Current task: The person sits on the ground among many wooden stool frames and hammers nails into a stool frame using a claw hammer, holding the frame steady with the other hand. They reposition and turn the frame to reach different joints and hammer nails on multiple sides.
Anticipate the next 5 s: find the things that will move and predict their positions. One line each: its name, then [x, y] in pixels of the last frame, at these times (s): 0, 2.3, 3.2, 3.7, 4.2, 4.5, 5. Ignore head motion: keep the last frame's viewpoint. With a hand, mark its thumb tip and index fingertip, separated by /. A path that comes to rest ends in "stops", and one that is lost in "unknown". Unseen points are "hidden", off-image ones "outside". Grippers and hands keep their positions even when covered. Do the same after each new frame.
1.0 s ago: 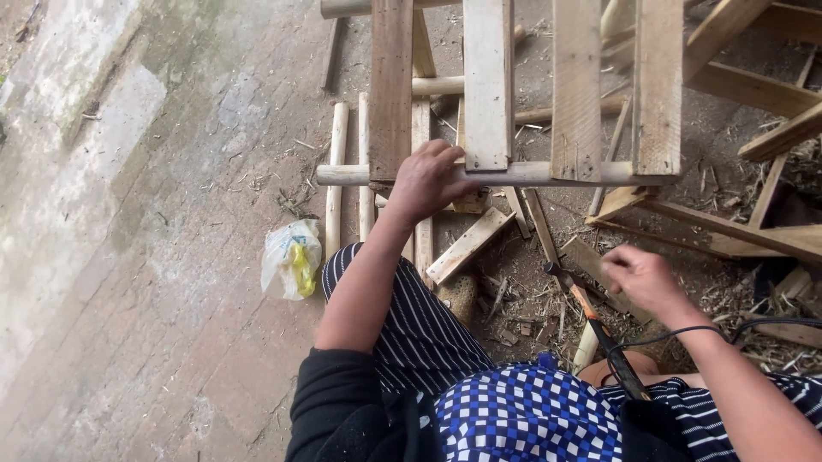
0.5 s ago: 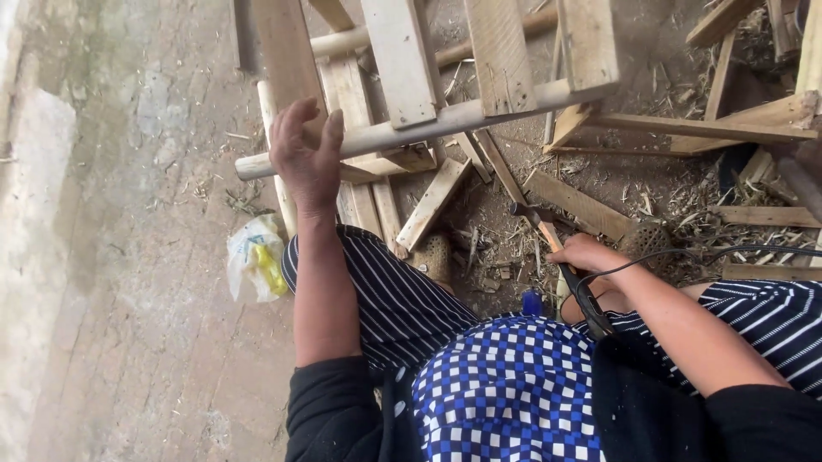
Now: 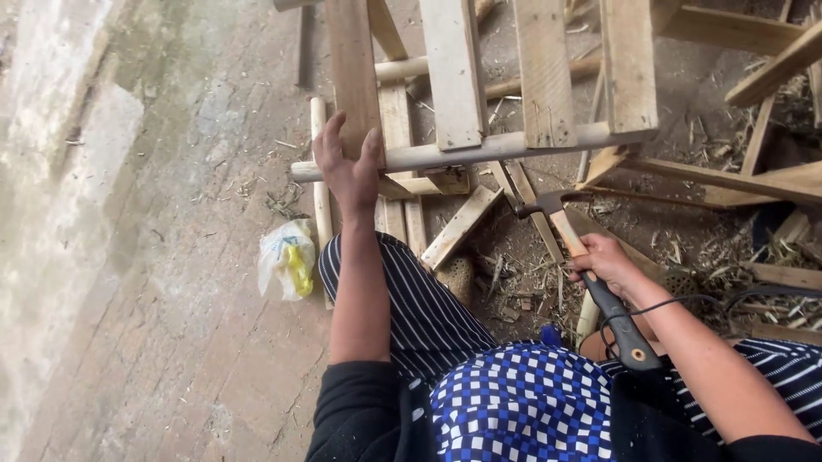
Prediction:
claw hammer with black grip: [587, 272] hidden [501, 181] [501, 181] [486, 178] [488, 188] [537, 204]
wooden chair frame with slatted back: [469, 90] [476, 82] [474, 87] [475, 86] [477, 84] [479, 78] [462, 73]
left hand: [381, 133]/[343, 116] [474, 140]/[432, 133] [473, 116]/[438, 113] [474, 119]/[439, 120] [473, 119]/[437, 117] [474, 119]/[439, 121] [445, 101]/[423, 111]
right hand: [572, 265]/[575, 246] [518, 200]/[510, 190] [499, 204]/[495, 180] [499, 199]/[497, 181] [485, 198]/[478, 177] [502, 210]/[487, 200] [526, 206]/[524, 188]

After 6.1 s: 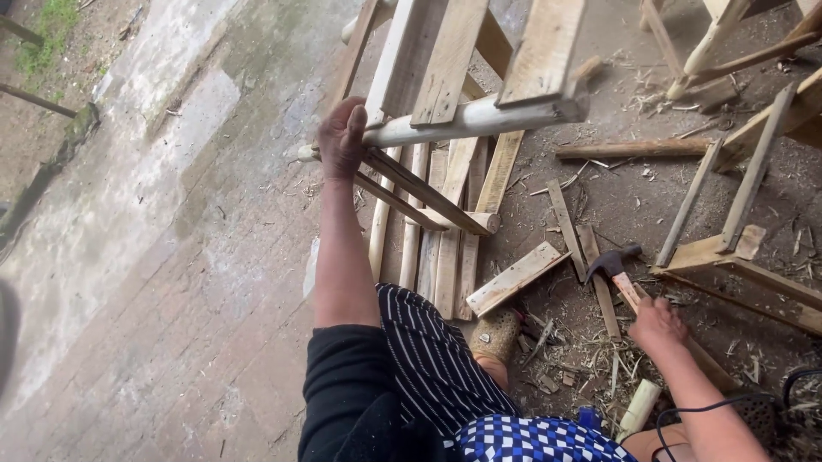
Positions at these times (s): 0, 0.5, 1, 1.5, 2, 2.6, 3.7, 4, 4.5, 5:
wooden chair frame with slatted back: [443, 113] [435, 111] [441, 119] [432, 115] [466, 105] [493, 134] [479, 135] [481, 139] [483, 135] [508, 131]
left hand: [361, 108]/[370, 103] [366, 107]/[362, 105] [422, 158]/[382, 90] [403, 120]/[362, 79] [382, 101]/[353, 87] [427, 131]/[411, 136] [414, 114]/[371, 112] [406, 109]/[384, 116] [395, 101]/[381, 113] [419, 104]/[403, 104]
right hand: [637, 323]/[642, 302] [499, 213]/[522, 201] [479, 221]/[504, 200] [490, 221]/[502, 195] [545, 243]/[562, 189] [558, 288]/[583, 229] [563, 261]/[571, 230] [565, 244]/[585, 220] [558, 246]/[585, 217] [562, 251]/[595, 227]

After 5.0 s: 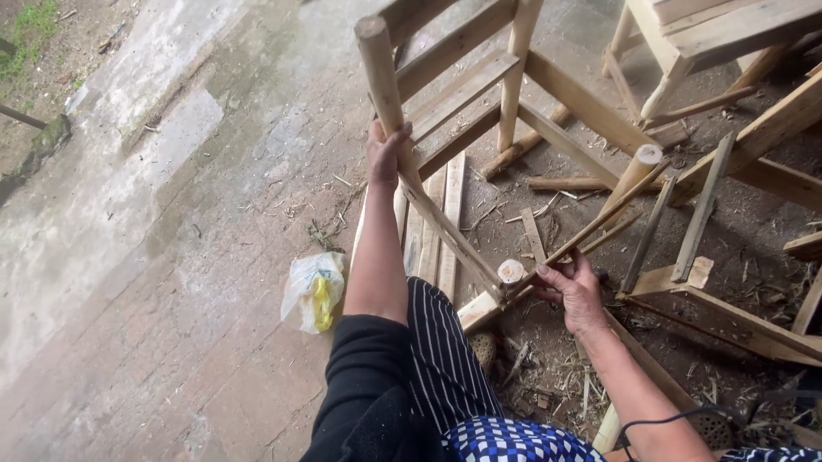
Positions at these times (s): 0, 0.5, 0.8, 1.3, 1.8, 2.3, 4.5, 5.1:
left hand: [416, 122]/[399, 121] [402, 130]/[399, 122] [419, 128]/[400, 116] [431, 142]/[401, 134] stops
right hand: [539, 266]/[567, 247] [535, 264]/[563, 247] [537, 264]/[563, 248] [534, 265]/[564, 248] [533, 267]/[564, 248] [534, 269]/[563, 250] [696, 321]/[696, 284] [670, 328]/[667, 297]

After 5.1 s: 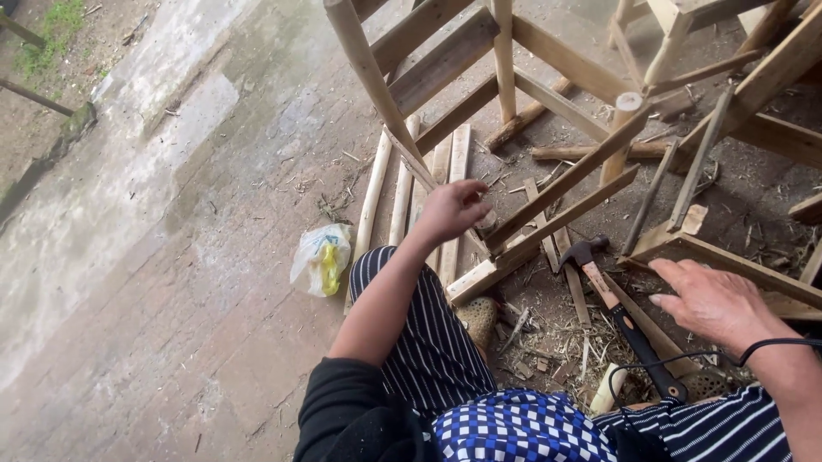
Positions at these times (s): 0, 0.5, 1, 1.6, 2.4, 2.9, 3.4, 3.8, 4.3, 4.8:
wooden chair frame with slatted back: [488, 122] [488, 104] [488, 104] [487, 106] [487, 105] [488, 109] [485, 108] [489, 111] [501, 122] [499, 155]
left hand: [485, 202]/[484, 190] [434, 121]/[426, 86] [417, 92]/[422, 47] [421, 81]/[412, 65] [425, 82]/[414, 63] [418, 83]/[420, 82] [426, 74]/[423, 74] [434, 84]/[428, 88] [445, 92]/[441, 95] [431, 145]/[420, 141]
right hand: [659, 294]/[657, 266] [656, 305]/[650, 280] [652, 318]/[647, 287] [648, 322]/[643, 293] [652, 325]/[647, 295] [651, 326]/[644, 296] [649, 329]/[643, 296] [647, 321]/[641, 294] [642, 310]/[637, 277] [562, 321]/[554, 260]

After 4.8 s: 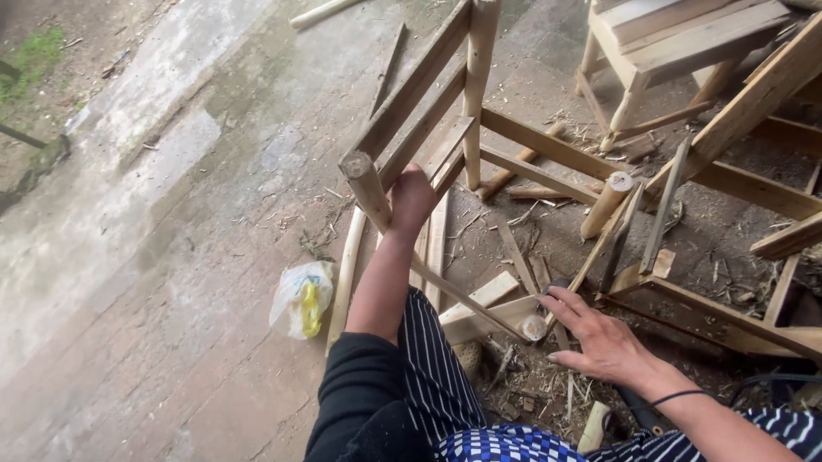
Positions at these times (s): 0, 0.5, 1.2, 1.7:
left hand: [419, 181]/[408, 176] [441, 180]/[433, 172] [435, 177]/[432, 172] [465, 151]/[431, 160]
right hand: [554, 356]/[543, 294] [530, 354]/[532, 319] [531, 355]/[524, 327] [531, 355]/[529, 325]

